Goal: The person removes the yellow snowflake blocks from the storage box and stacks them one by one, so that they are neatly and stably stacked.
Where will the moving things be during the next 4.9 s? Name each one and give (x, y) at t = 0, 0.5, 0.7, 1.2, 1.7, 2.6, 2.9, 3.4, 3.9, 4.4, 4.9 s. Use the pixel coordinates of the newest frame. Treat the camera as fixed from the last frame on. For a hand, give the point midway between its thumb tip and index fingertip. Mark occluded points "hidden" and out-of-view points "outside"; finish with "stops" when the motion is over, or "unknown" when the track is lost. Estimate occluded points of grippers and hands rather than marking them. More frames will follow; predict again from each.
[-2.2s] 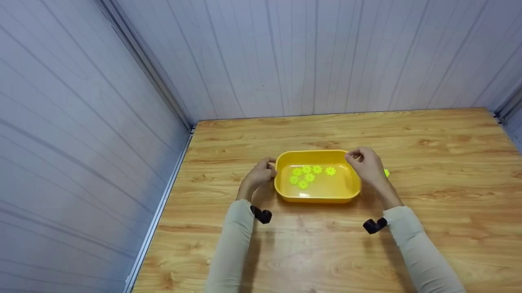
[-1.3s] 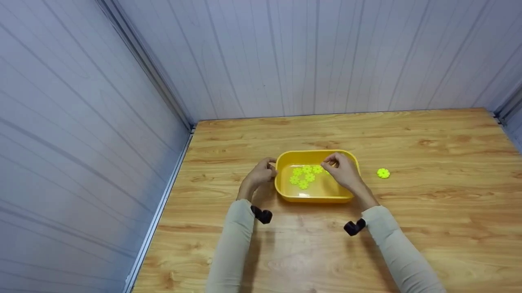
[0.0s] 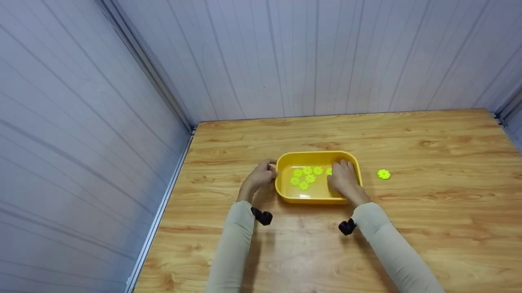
yellow snowflake block: (329, 172) (328, 174) (327, 174) (324, 175) (318, 168) (328, 160) (336, 157) (349, 155) (369, 159) (383, 165) (385, 171)
right hand: (328, 171) (330, 173) (328, 172) (325, 172) (321, 165) (330, 157) (338, 154) (352, 152) (372, 157) (387, 162) (388, 169)

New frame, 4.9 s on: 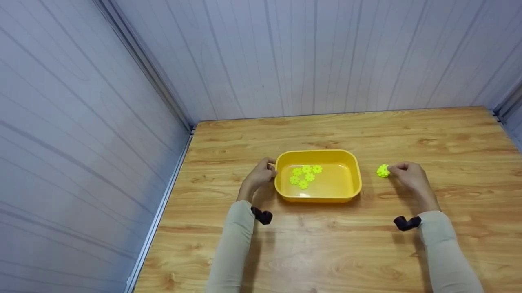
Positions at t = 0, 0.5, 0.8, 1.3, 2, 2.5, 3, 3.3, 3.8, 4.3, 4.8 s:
right hand: (387, 167) (387, 167) (387, 169) (386, 170) (389, 170) (389, 169) (389, 168) (384, 160) (362, 155) (338, 156) (323, 163)

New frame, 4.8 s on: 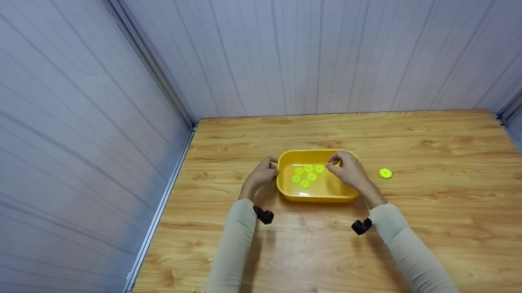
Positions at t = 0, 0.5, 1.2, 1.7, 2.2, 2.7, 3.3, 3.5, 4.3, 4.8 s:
yellow snowflake block: (305, 183) (305, 183) (305, 183) (306, 184) (309, 172) (320, 161) (338, 153) (346, 152) (381, 153) (389, 165)
right hand: (325, 163) (312, 171) (304, 181) (304, 183) (307, 174) (318, 160) (340, 149) (347, 149) (383, 151) (389, 162)

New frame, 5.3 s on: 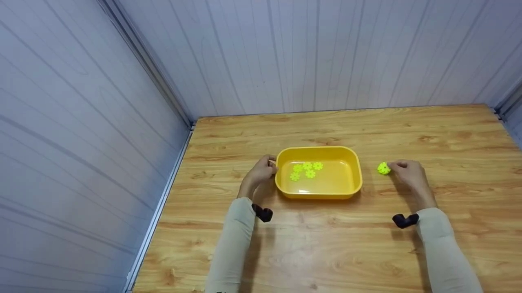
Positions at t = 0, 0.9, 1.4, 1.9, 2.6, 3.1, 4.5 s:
right hand: (387, 162) (386, 163) (388, 162) (390, 163) (381, 154) (360, 149) (315, 164)

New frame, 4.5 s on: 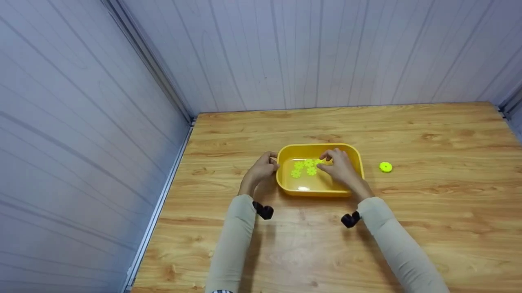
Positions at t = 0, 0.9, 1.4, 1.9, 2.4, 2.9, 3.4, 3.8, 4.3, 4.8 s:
yellow snowflake block: (312, 171) (311, 171) (312, 172) (313, 172) (316, 166) (324, 160) (334, 155) (347, 154) (368, 155) (384, 162)
right hand: (317, 161) (310, 170) (313, 169) (313, 168) (318, 162) (326, 158) (337, 152) (350, 150) (372, 153) (388, 159)

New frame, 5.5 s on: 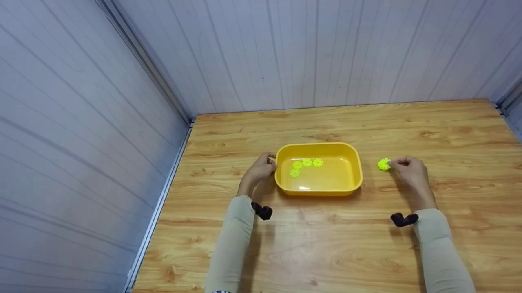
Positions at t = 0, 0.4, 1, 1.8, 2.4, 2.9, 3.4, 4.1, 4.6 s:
right hand: (389, 160) (388, 160) (387, 160) (391, 161) (390, 162) (389, 156) (369, 148) (328, 153) (310, 161)

